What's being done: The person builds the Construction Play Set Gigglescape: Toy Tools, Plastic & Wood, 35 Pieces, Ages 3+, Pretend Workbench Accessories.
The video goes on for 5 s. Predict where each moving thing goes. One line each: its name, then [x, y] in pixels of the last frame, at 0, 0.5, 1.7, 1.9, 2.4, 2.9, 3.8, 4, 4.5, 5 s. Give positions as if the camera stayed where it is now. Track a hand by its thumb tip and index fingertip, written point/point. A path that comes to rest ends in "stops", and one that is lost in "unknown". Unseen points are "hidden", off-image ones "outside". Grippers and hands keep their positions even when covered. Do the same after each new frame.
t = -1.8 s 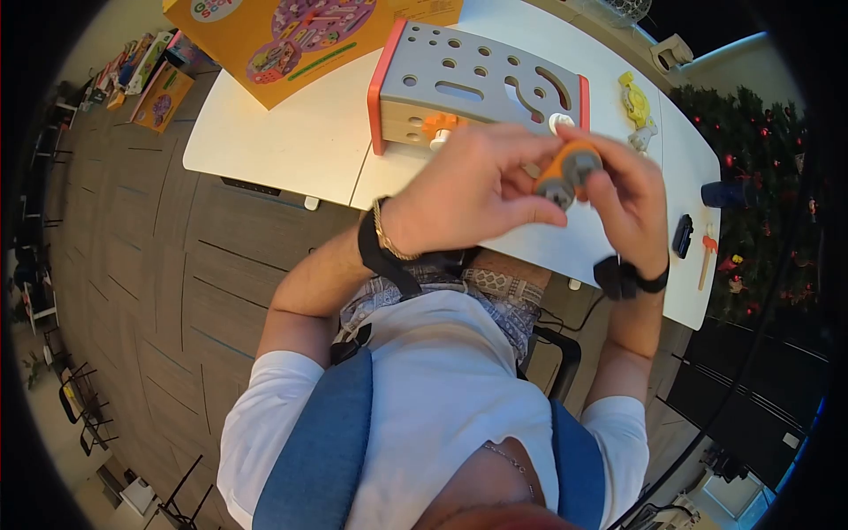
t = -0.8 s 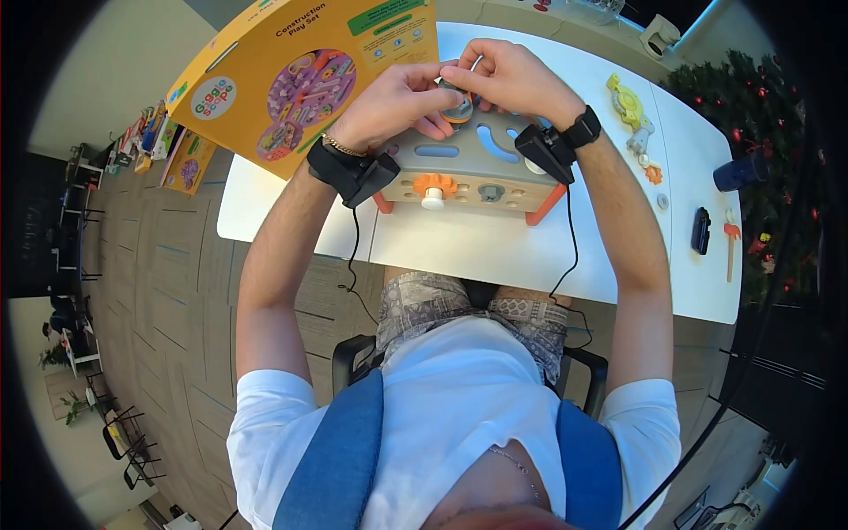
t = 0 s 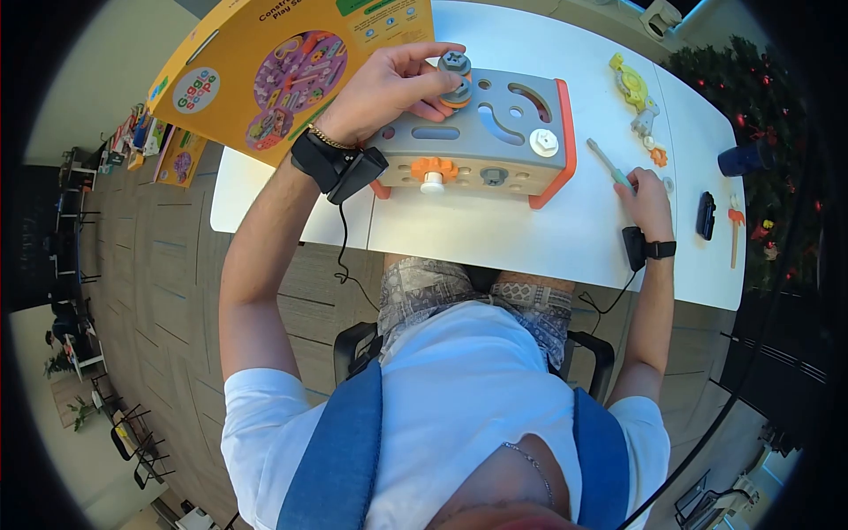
toy screwdriver with green handle: [612, 166] [637, 97] [426, 1] outside [413, 2] [439, 6] [457, 4] [461, 9] [458, 10] [467, 13]
left hand: [452, 77]/[461, 51] [450, 77]/[456, 50] [461, 80]/[459, 52] [464, 81]/[458, 50] [466, 83]/[460, 52] [463, 80]/[448, 43] [492, 30]/[481, 14] [488, 34]/[478, 6] [494, 30]/[488, 10] [495, 34]/[490, 16]
right hand: [618, 184]/[633, 180] [667, 74]/[654, 70] outside outside outside outside outside outside outside outside

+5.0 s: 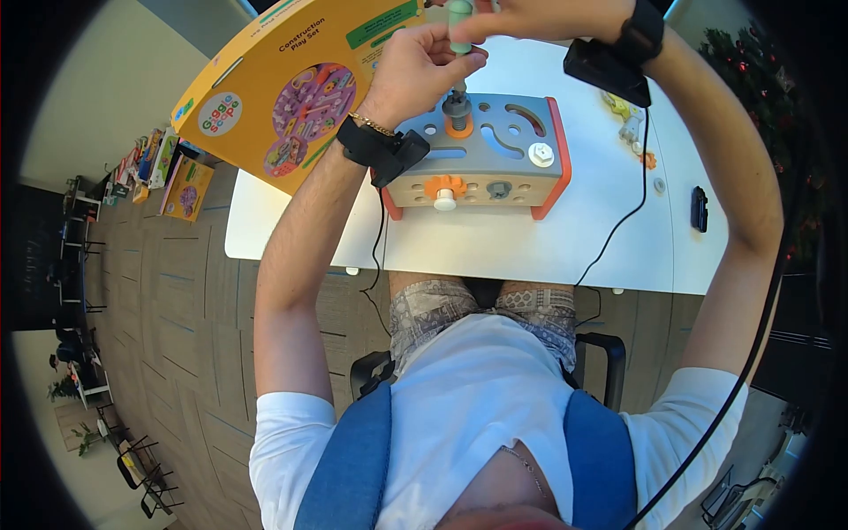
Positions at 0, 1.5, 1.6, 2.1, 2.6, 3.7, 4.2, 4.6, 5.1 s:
left hand: [482, 61]/[476, 45] [479, 73]/[457, 54] [476, 72]/[457, 52] [468, 71]/[461, 43] [473, 70]/[465, 47] [473, 73]/[456, 46] [477, 86]/[457, 49] [476, 81]/[464, 50] [470, 84]/[464, 56]
right hand: [456, 14]/[479, 1] [480, 24]/[451, 23] [472, 24]/[446, 22] [462, 18]/[476, 4] [453, 21]/[479, 19] [457, 25]/[454, 16] [473, 46]/[455, 36] [471, 46]/[472, 22] [470, 41]/[483, 16]

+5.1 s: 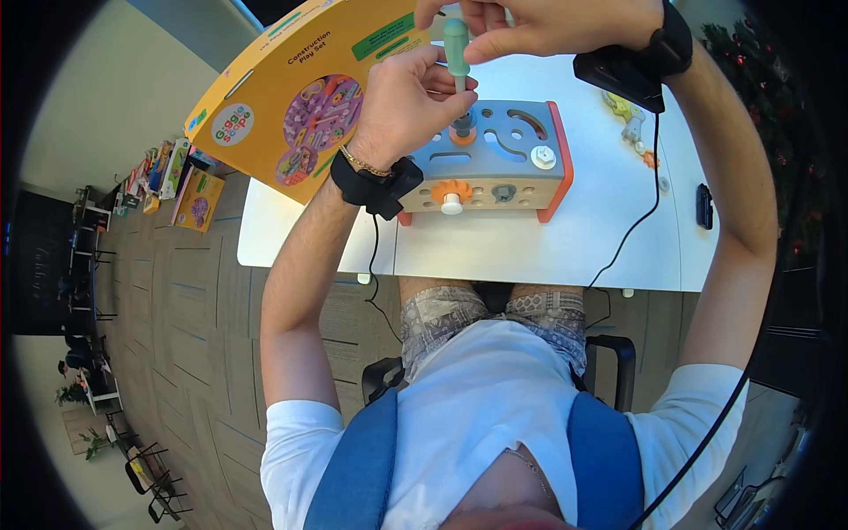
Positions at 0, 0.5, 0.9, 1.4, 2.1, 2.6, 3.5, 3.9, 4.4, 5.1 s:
toy screwdriver with green handle: [457, 64] [464, 69] [467, 74] [472, 78] [473, 81] [470, 84] [473, 87] [467, 83] [596, 118] [595, 169]
yellow and grey toy drill press: [623, 115] [623, 115] [623, 115] [623, 115] [623, 115] [623, 115] [623, 115] [623, 115] [623, 115] [615, 99]
left hand: [471, 91]/[465, 64] [474, 97]/[466, 71] [472, 98]/[463, 74] [476, 101]/[465, 76] [475, 102]/[468, 77] [475, 105]/[468, 77] [471, 105]/[468, 83] [471, 105]/[464, 86] [385, 126]/[373, 107] [398, 147]/[384, 111]
right hand: [468, 50]/[480, 25] [477, 49]/[490, 24] [464, 58]/[481, 33] [473, 61]/[482, 31] [458, 59]/[479, 40] [467, 64]/[491, 43] [461, 66]/[482, 51] [467, 64]/[486, 58] [618, 128]/[621, 123] [618, 103]/[635, 103]

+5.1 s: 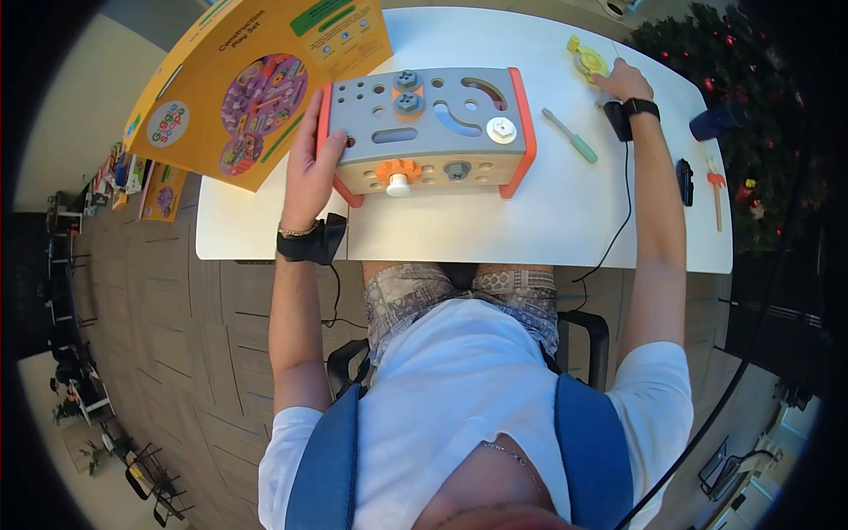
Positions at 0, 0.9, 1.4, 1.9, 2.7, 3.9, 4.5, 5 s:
toy workbench with grey top and red ends: [427, 130] [431, 124] [430, 126] [430, 135] [425, 127] [463, 134] [447, 113] [447, 113]
yellow and grey toy drill press: [591, 66] [316, 59] [322, 80] [331, 94] [527, 53] stops
left hand: [339, 127]/[325, 89] [337, 133]/[322, 93] [338, 134]/[324, 98] [338, 135]/[338, 103] [308, 97]/[334, 86] [393, 153]/[365, 138] [394, 180]/[354, 158] [395, 177]/[375, 148]
right hand: [595, 71]/[614, 72] [330, 78]/[293, 45] [323, 96]/[295, 60] [344, 78]/[307, 56] [485, 217]/[501, 163] [552, 149]/[555, 101] [617, 121]/[620, 109] [617, 133]/[617, 114]

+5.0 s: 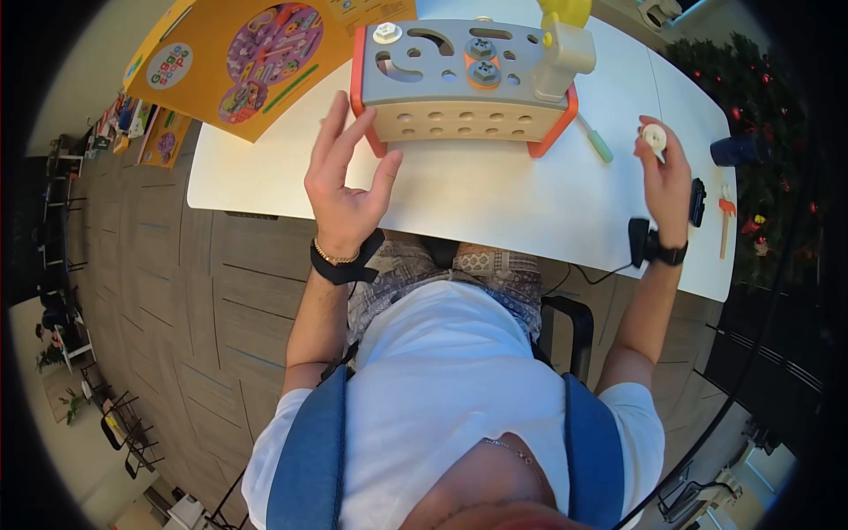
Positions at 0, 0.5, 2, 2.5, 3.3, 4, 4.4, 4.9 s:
orange gear with white bolt: [653, 139] [473, 191] [477, 185] [482, 193] [476, 188] [433, 131] [433, 122] [436, 95]
left hand: [395, 144]/[377, 110] [462, 194]/[469, 166] [459, 193]/[468, 155] [467, 204]/[470, 171] [451, 194]/[443, 149] [439, 155]/[410, 72] [433, 133]/[415, 78] [435, 109]/[470, 69]
right hand: [639, 138]/[642, 119] [466, 201]/[454, 167] [484, 201]/[489, 170] [480, 207]/[483, 184] [476, 205]/[478, 173] [437, 144]/[447, 115] [451, 153]/[476, 146] [651, 164]/[663, 153]

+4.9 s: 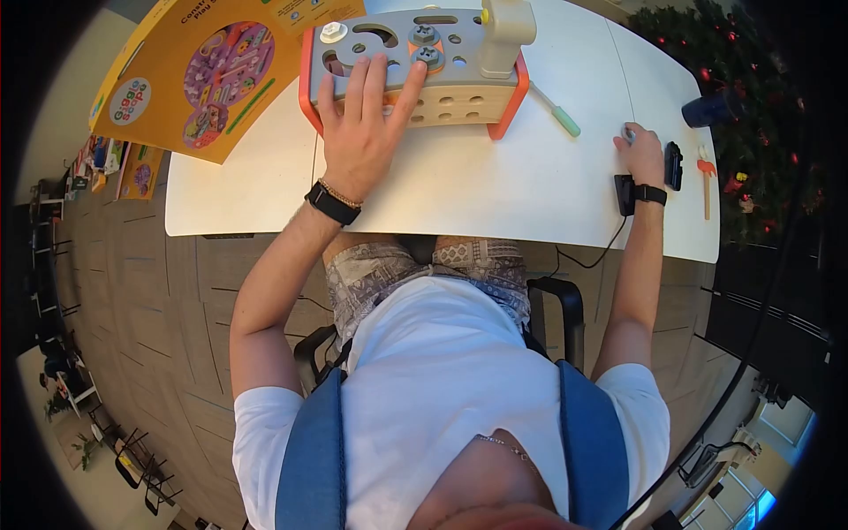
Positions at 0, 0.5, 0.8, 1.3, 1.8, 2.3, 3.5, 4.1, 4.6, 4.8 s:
toy workbench with grey top and red ends: [413, 72] [407, 36] [408, 33] [410, 61] [424, 88] [428, 100] [426, 102] [436, 103] stops
orange gear with white bolt: [385, 90] [383, 65] [336, 55] [316, 94] [328, 124] [333, 144] [336, 151] [337, 155] stops
small grey nut: [628, 134] [546, 157] [479, 119] [404, 86] [365, 117] [364, 135] [365, 140] [361, 145] [348, 152] [360, 152]
left hand: [390, 105]/[417, 61] [388, 76]/[383, 14] [383, 75]/[332, 9] [364, 107]/[312, 45] [373, 139]/[340, 76] [376, 157]/[339, 90] [377, 154]/[345, 95] [382, 168]/[338, 95] [375, 165]/[326, 96] [384, 173]/[346, 97]
right hand: [622, 133]/[633, 120] [538, 164]/[546, 142] [467, 128]/[474, 102] [412, 94]/[397, 71] [371, 126]/[372, 90] [390, 131]/[378, 96] [387, 125]/[378, 123] [374, 135]/[396, 158] [384, 101]/[398, 156] [380, 130]/[388, 153]

